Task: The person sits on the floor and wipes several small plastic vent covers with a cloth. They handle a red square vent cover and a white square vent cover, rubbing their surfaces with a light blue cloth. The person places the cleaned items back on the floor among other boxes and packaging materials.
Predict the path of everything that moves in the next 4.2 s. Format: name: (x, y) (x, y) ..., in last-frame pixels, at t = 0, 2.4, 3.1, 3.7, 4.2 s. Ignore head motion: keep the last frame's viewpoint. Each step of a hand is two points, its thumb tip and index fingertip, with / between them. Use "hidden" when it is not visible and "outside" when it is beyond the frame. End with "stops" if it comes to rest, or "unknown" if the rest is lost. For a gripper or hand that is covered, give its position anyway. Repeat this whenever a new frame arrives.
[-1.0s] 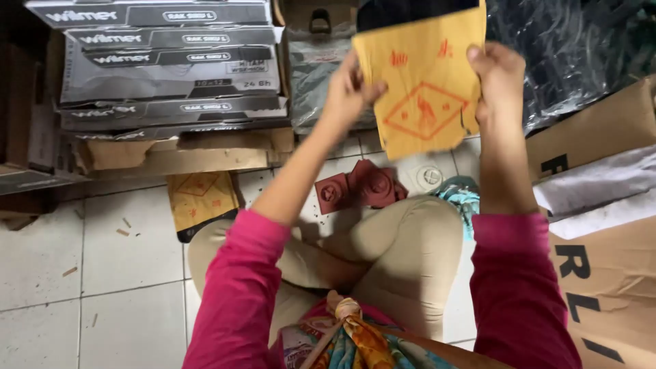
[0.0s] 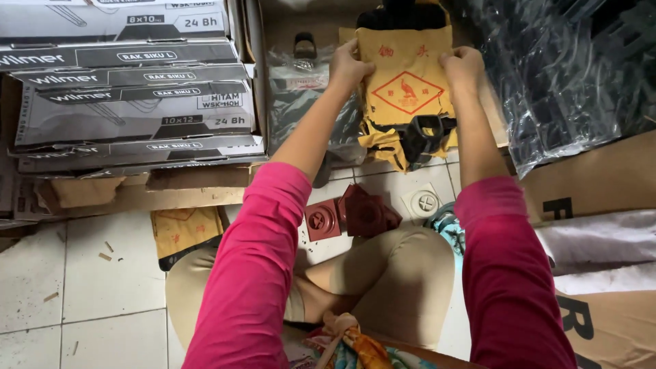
hoe head in yellow paper sleeve: (407, 72) (379, 90) stops
hoe head in yellow paper sleeve: (187, 234) (167, 247) (167, 247) (53, 331) outside
left hand: (374, 68)/(371, 46) (178, 271)/(179, 276) (171, 267)/(175, 268) (71, 337)/(71, 337) outside/(25, 362)

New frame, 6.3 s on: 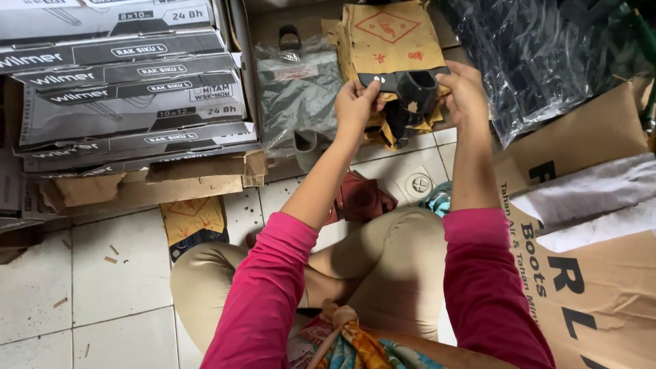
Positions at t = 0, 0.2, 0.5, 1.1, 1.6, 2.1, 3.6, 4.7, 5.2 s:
hoe head in yellow paper sleeve: (194, 224) (194, 224) (194, 224) (194, 224) (194, 224) (194, 224) (156, 248) (256, 259) (330, 210)
left hand: (376, 82)/(363, 96) (373, 83)/(358, 97) (371, 88)/(365, 95) (373, 88)/(373, 92) (364, 107)/(362, 108) (253, 218)/(259, 213) (141, 281)/(139, 279) (231, 265)/(239, 256) (302, 239)/(274, 211)
right hand: (437, 77)/(438, 63) (435, 78)/(437, 62) (435, 75)/(440, 57) (438, 77)/(443, 63) (452, 78)/(458, 69) (325, 203)/(323, 195) (211, 228)/(206, 215) (293, 235)/(299, 229) (363, 192)/(375, 191)

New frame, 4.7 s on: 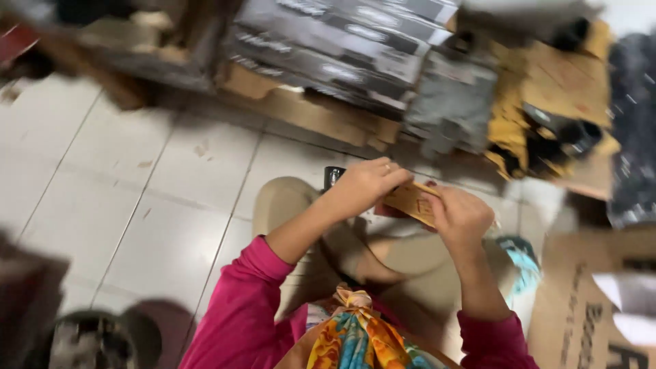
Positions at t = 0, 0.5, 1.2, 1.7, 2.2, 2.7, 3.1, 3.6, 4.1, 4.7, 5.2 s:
hoe head in yellow paper sleeve: (395, 195) (462, 188) (595, 52) (559, 82) (558, 84) (552, 88) (568, 89) stops
left hand: (402, 182)/(405, 181) (433, 200)/(422, 166) (585, 27)/outside (550, 66)/(546, 56) (543, 67)/(539, 59) (541, 67)/(533, 55) (551, 50)/(522, 72) (549, 78)/(515, 85) (408, 150)/(402, 139) (407, 134)/(406, 134) (418, 126)/(414, 134)
right hand: (425, 193)/(433, 191) (511, 186)/(518, 191) (652, 41)/outside (599, 82)/(596, 93) (598, 84)/(597, 100) (598, 86)/(599, 99) (646, 97)/(618, 106) (648, 118)/(594, 105) (462, 173)/(473, 165) (468, 134)/(483, 137) (479, 143)/(487, 142)

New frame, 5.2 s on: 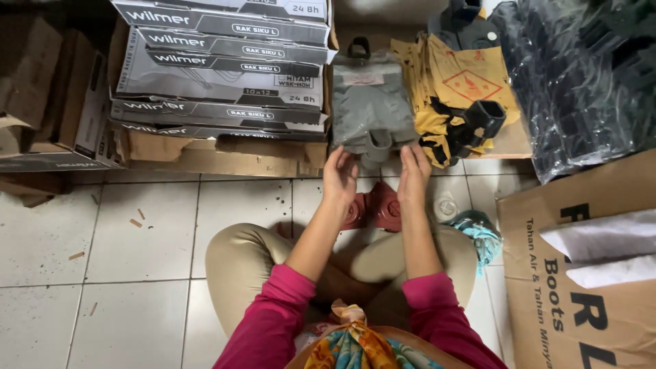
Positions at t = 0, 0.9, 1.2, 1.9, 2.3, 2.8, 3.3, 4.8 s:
red square vent cover: (385, 207) (385, 207) (385, 207) (385, 207) (385, 207) (388, 204) (367, 211) (344, 190)
light blue cloth: (479, 234) (479, 234) (479, 234) (479, 234) (479, 234) (479, 234) (479, 234) (384, 186)
left hand: (343, 145)/(343, 153) (346, 150)/(348, 152) (348, 149)/(350, 152) (352, 144)/(354, 153) (345, 180)/(339, 174) (350, 209)/(344, 199) (357, 200)/(367, 200) (332, 181)/(346, 184)
right hand: (405, 145)/(414, 140) (370, 169)/(395, 151) (363, 174)/(395, 150) (370, 184)/(386, 165) (398, 197)/(403, 184) (386, 217)/(399, 187) (376, 213)/(378, 184) (412, 171)/(408, 176)

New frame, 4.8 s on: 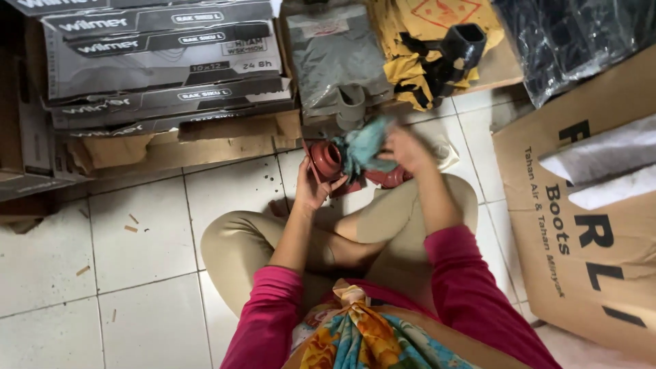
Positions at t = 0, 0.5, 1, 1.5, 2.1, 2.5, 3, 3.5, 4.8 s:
red square vent cover: (324, 160) (308, 180) (315, 192) (320, 196) (300, 192) (305, 194) (300, 191) (296, 189) (287, 196)
light blue cloth: (366, 147) (345, 161) (346, 169) (345, 176) (339, 194) (342, 209) (340, 201) (323, 187) (347, 186)
left hand: (308, 153)/(325, 153) (295, 171)/(314, 165) (343, 215)/(319, 158) (341, 224)/(321, 160) (315, 210)/(314, 185) (329, 214)/(306, 162) (319, 201)/(299, 162) (322, 206)/(287, 161) (301, 221)/(282, 154)
right hand: (391, 125)/(389, 131) (349, 176)/(348, 160) (336, 174)/(345, 172) (340, 182)/(346, 177) (335, 176)/(333, 172) (347, 187)/(342, 181) (350, 187)/(347, 188) (323, 200)/(328, 199) (358, 168)/(356, 165)

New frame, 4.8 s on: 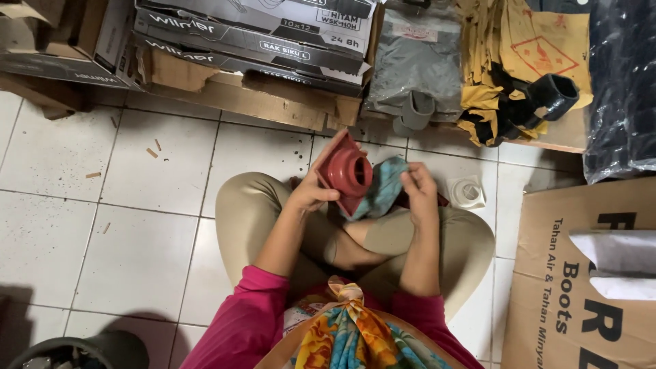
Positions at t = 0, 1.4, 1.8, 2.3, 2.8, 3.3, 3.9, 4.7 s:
red square vent cover: (344, 172) (362, 189) (363, 190) (340, 166) (348, 172) (316, 150) (307, 161) (307, 161)
red square vent cover: hidden hidden hidden hidden hidden (349, 196) (349, 196) (364, 156)
light blue cloth: (382, 188) (380, 196) (382, 189) (356, 193) (367, 196) (400, 186) (428, 186) (397, 178)
left hand: (344, 201)/(345, 132) (368, 167)/(369, 153) (355, 196)/(370, 158) (319, 153)/(344, 153) (336, 158)/(342, 164) (304, 147)/(297, 149) (361, 186)/(357, 163) (357, 150)/(358, 140)
right hand: (403, 173)/(401, 170) (389, 170)/(396, 170) (388, 168)/(393, 164) (355, 187)/(355, 179) (387, 175)/(392, 168) (440, 166)/(450, 163) (478, 176)/(501, 179) (411, 169)/(422, 160)

